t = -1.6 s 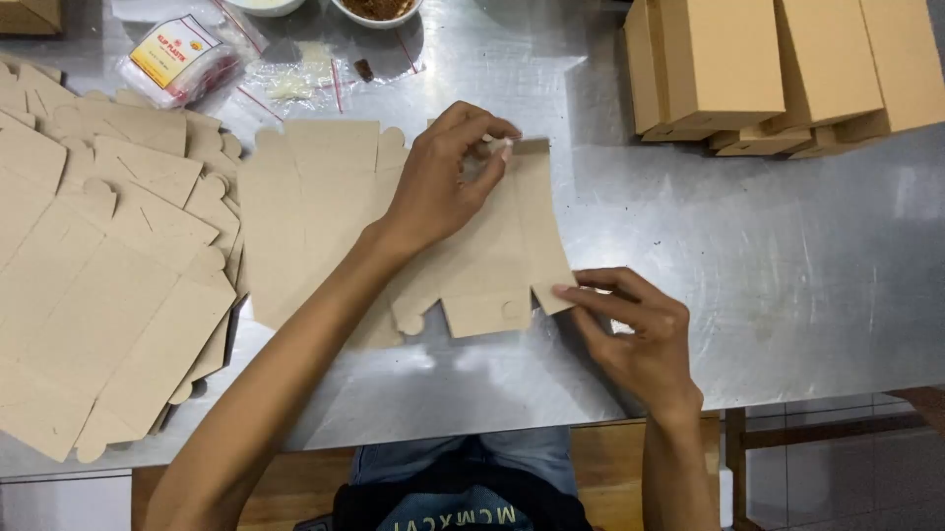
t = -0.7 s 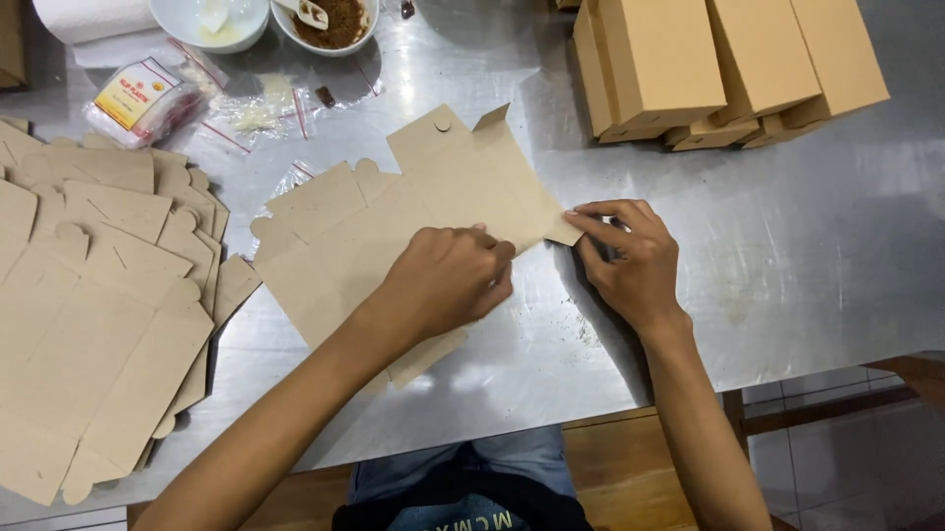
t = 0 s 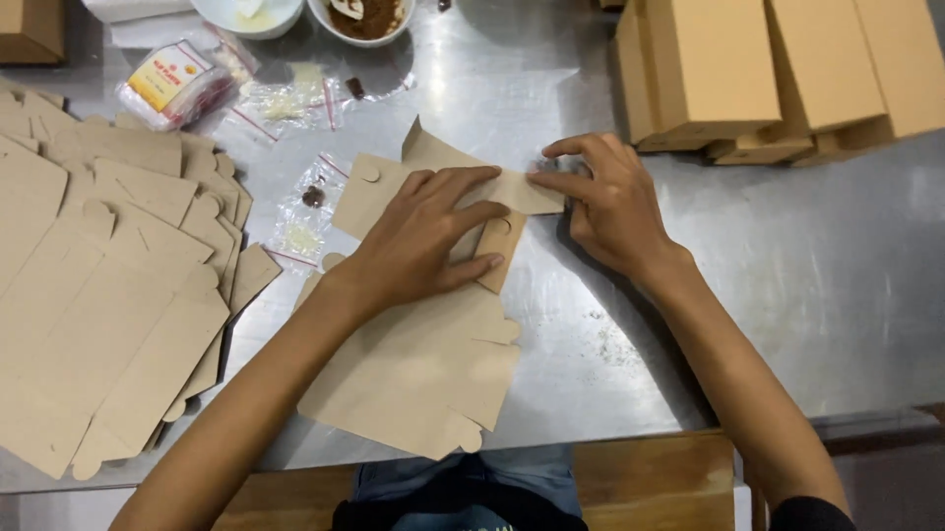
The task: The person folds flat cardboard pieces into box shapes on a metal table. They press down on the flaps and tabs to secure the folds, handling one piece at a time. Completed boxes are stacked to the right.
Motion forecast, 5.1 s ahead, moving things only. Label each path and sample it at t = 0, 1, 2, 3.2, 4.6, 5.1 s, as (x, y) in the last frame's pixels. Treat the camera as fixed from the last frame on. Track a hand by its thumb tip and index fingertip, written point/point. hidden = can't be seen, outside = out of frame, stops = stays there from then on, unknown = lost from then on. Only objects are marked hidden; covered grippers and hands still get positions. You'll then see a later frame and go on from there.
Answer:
right hand: (580, 175)/(535, 181) (489, 269)/(500, 157) (489, 276)/(497, 169) (514, 217)/(515, 157) (494, 265)/(506, 163) (510, 229)/(510, 160)

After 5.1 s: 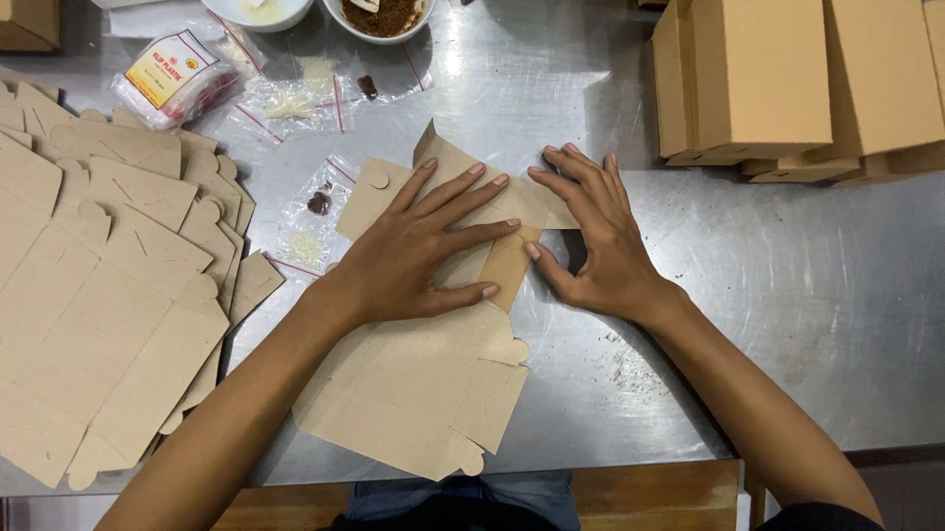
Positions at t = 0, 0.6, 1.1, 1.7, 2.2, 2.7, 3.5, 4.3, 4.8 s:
flat die-cut cardboard box blank: (431, 310) (432, 309) (431, 309) (430, 309) (431, 308) (430, 308) (433, 307) (420, 317) (417, 323)
left hand: (497, 291)/(519, 227) (498, 291)/(521, 226) (495, 285)/(520, 226) (496, 284)/(520, 227) (496, 285)/(521, 228) (496, 284)/(520, 227) (495, 285)/(521, 228) (397, 177)/(381, 147) (385, 219)/(372, 159)
right hand: (527, 246)/(530, 173) (522, 251)/(528, 176) (502, 311)/(518, 181) (504, 298)/(521, 179) (517, 268)/(526, 177) (535, 233)/(529, 178) (506, 299)/(523, 180) (516, 257)/(518, 182) (469, 258)/(440, 205)

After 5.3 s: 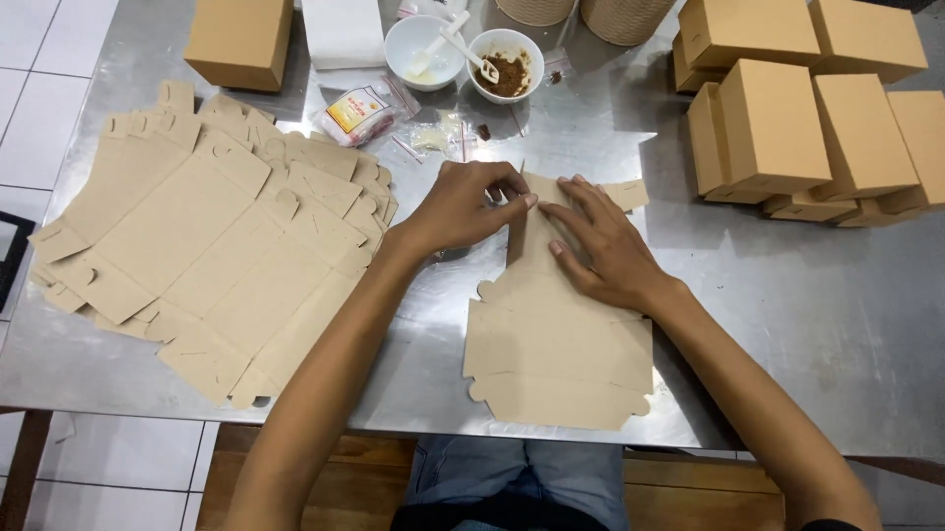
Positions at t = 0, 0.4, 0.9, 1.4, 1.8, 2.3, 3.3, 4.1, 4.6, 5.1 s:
left hand: (530, 202)/(525, 193) (510, 229)/(514, 216) (509, 214)/(500, 199) (505, 237)/(501, 191) (507, 267)/(507, 203) (506, 265)/(508, 202) (507, 233)/(509, 194) (509, 276)/(515, 190) (507, 260)/(514, 188) (504, 216)/(511, 184)

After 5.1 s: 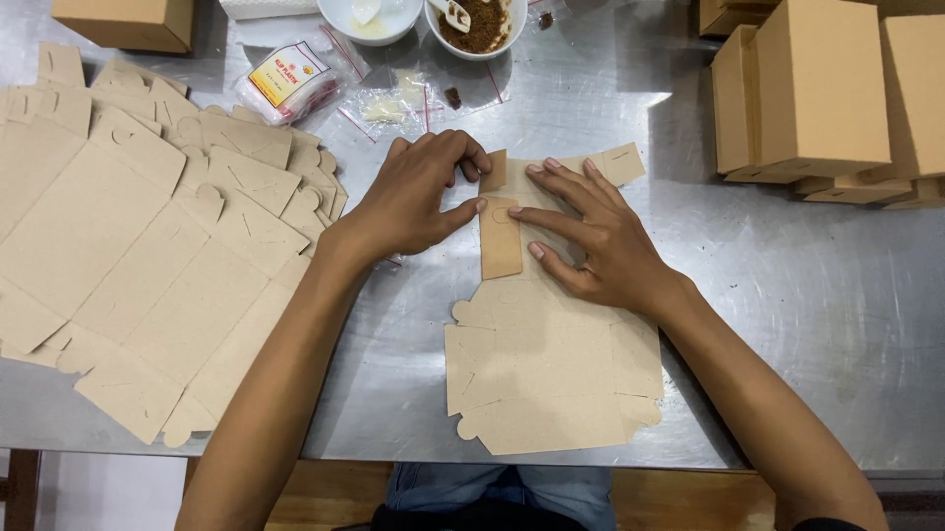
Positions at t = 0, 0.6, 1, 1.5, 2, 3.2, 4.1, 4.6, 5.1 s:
flat die-cut cardboard box blank: (552, 305) (552, 304) (553, 304) (553, 306) (562, 311) (588, 320) (583, 178) (568, 159) (569, 193)
left hand: (477, 210)/(485, 170) (480, 263)/(487, 178) (481, 238)/(487, 176) (483, 208)/(487, 174) (483, 254)/(492, 177) (516, 226)/(506, 225) (486, 224)/(494, 160) (487, 209)/(487, 159) (479, 242)/(481, 195)
right hand: (531, 242)/(512, 217) (531, 242)/(512, 217) (531, 242)/(512, 217) (531, 243)/(512, 218) (593, 227)/(584, 188) (683, 242)/(685, 224) (702, 195)/(702, 189) (685, 235)/(676, 219) (666, 284)/(668, 281)

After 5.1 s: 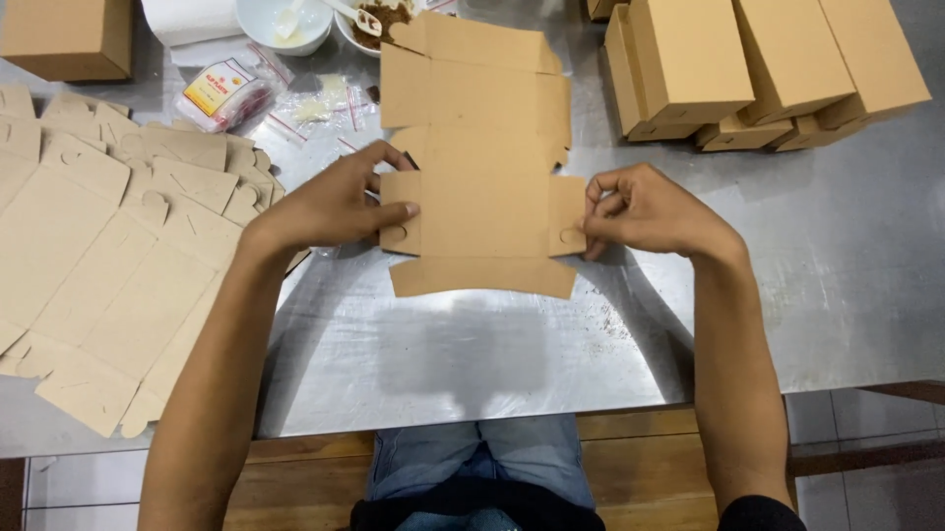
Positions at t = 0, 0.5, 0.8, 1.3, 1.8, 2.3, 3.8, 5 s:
flat die-cut cardboard box blank: (478, 159) (485, 200) (482, 197) stops
left hand: (403, 212)/(404, 173) (451, 215)/(452, 173) (505, 272)/(536, 213) (506, 285)/(537, 245) (521, 286)/(533, 256) (520, 295)/(534, 257) stops
right hand: (579, 232)/(582, 230) (577, 257)/(586, 259) (574, 256)/(567, 242) (556, 267)/(578, 228) (550, 271)/(574, 233) (544, 230)/(577, 225) (555, 274)/(570, 228) (546, 210)/(576, 217)

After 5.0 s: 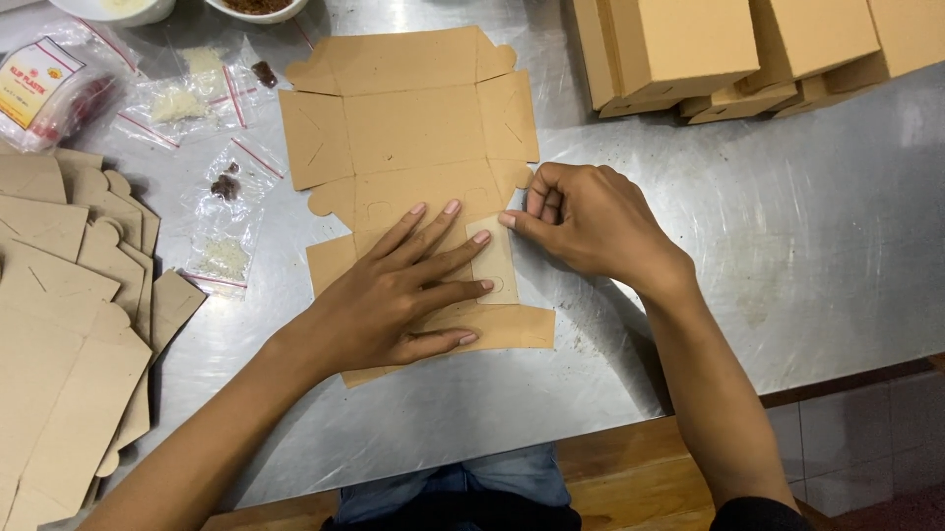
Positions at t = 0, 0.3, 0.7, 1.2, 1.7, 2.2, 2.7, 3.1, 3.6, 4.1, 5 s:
flat die-cut cardboard box blank: (421, 202) (420, 201) (419, 200) (422, 202) (419, 207) (418, 212) (394, 227) (394, 220) (404, 206) stops
left hand: (474, 336)/(488, 288) (473, 337)/(489, 287) (474, 335)/(490, 286) (472, 338)/(488, 289) (338, 314)/(321, 231) (330, 347)/(314, 240) (329, 328)/(326, 236) (335, 281)/(353, 225) (344, 254)/(343, 216) (348, 297)/(339, 234) (348, 294)/(343, 223)
right hand: (504, 218)/(540, 226) (503, 213)/(536, 220) (509, 254)/(533, 227) (514, 296)/(530, 226) (509, 280)/(526, 228) (495, 204)/(492, 191) (403, 285)/(378, 256) (408, 273)/(383, 271) (415, 280)/(396, 285) stops

